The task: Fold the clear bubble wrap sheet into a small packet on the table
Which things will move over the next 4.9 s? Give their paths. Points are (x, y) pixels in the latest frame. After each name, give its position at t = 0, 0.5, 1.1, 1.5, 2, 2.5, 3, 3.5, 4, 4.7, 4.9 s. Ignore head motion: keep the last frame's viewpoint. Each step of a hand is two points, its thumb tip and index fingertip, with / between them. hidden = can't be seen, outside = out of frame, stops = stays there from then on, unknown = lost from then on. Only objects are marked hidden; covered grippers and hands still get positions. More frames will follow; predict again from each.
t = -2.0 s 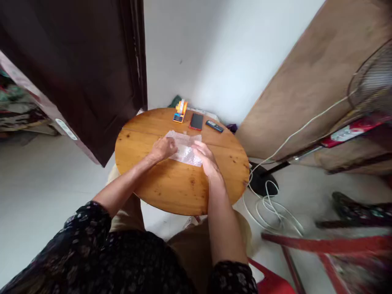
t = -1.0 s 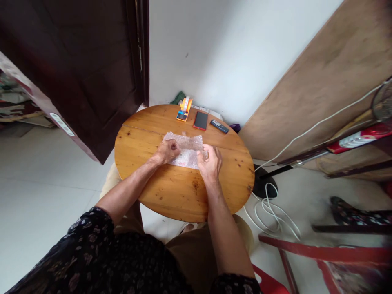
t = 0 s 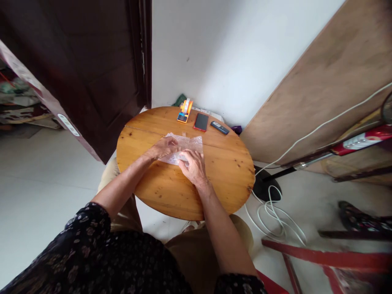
clear bubble wrap sheet: (184, 148) (181, 148) (183, 148) (188, 148) (190, 147) (189, 148) (188, 147) (190, 153) (190, 152) (188, 150) (187, 149)
left hand: (179, 149)/(177, 146) (164, 150)/(161, 148) (170, 153)/(164, 152) (175, 150)/(173, 150) (177, 155)/(180, 154) (178, 154)/(180, 157) (181, 155)/(185, 154) (181, 156)/(184, 157) (182, 157)/(186, 156) stops
right hand: (178, 160)/(178, 156) (177, 159)/(177, 155) (177, 159)/(174, 152) (177, 159)/(175, 154) (178, 160)/(181, 148) (178, 161)/(182, 147) (181, 162)/(183, 147) (201, 161)/(210, 155) (192, 160)/(205, 152) (187, 152)/(194, 144) (187, 151)/(192, 144)

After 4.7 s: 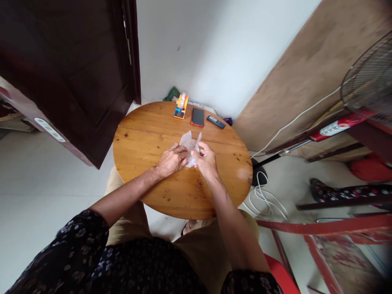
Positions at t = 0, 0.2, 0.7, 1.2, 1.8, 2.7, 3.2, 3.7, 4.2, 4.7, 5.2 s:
left hand: (187, 157)/(190, 157) (187, 157)/(191, 155) (185, 159)/(190, 147) (182, 157)/(188, 145) (188, 156)/(188, 146) (188, 160)/(192, 143) (188, 159)/(189, 142) (188, 159)/(190, 141) (188, 160)/(188, 139) (188, 159)/(194, 155) (189, 157)/(193, 156)
right hand: (190, 151)/(195, 142) (190, 150)/(193, 142) (188, 159)/(190, 144) (188, 160)/(191, 144) (188, 161)/(188, 143) (197, 145)/(191, 146) (200, 142)/(194, 143) (193, 143)/(188, 145) (205, 139)/(201, 130) (191, 148)/(188, 150) (190, 143)/(194, 137)

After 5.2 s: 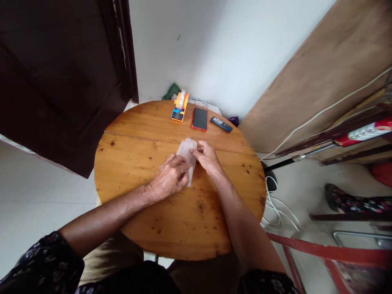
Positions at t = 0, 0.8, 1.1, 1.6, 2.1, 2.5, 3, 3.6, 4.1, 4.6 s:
clear bubble wrap sheet: (187, 158) (187, 157) (184, 163) (182, 174) (183, 170) (179, 171) stops
left hand: (185, 172)/(191, 170) (184, 168)/(183, 162) (182, 167)/(176, 153) (178, 175)/(180, 169) (181, 177)/(182, 167) (180, 167)/(178, 167) (179, 172)/(182, 158) (181, 169)/(180, 147) stops
right hand: (189, 150)/(193, 143) (188, 152)/(189, 150) (187, 162)/(186, 162) (184, 180)/(181, 178) (187, 173)/(184, 172) (180, 169)/(178, 161) (182, 165)/(182, 155) (182, 166)/(186, 152) (188, 162)/(190, 152) (179, 155)/(181, 151)

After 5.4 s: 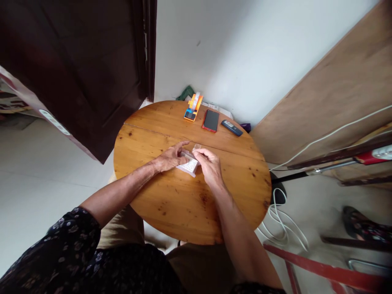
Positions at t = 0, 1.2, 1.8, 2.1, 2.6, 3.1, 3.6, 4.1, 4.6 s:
left hand: (191, 161)/(189, 142) (187, 157)/(189, 148) (184, 157)/(189, 150) (184, 157)/(189, 151) (185, 157)/(189, 150) (184, 156)/(188, 150) (181, 152)/(184, 144) (184, 155)/(186, 145) (188, 162)/(191, 151)
right hand: (193, 152)/(192, 153) (191, 161)/(185, 158) (189, 165)/(183, 164) (188, 165)/(184, 167) (190, 169)/(191, 148) (189, 167)/(189, 151) (192, 166)/(190, 155) (191, 163)/(188, 159) (202, 152)/(198, 153)

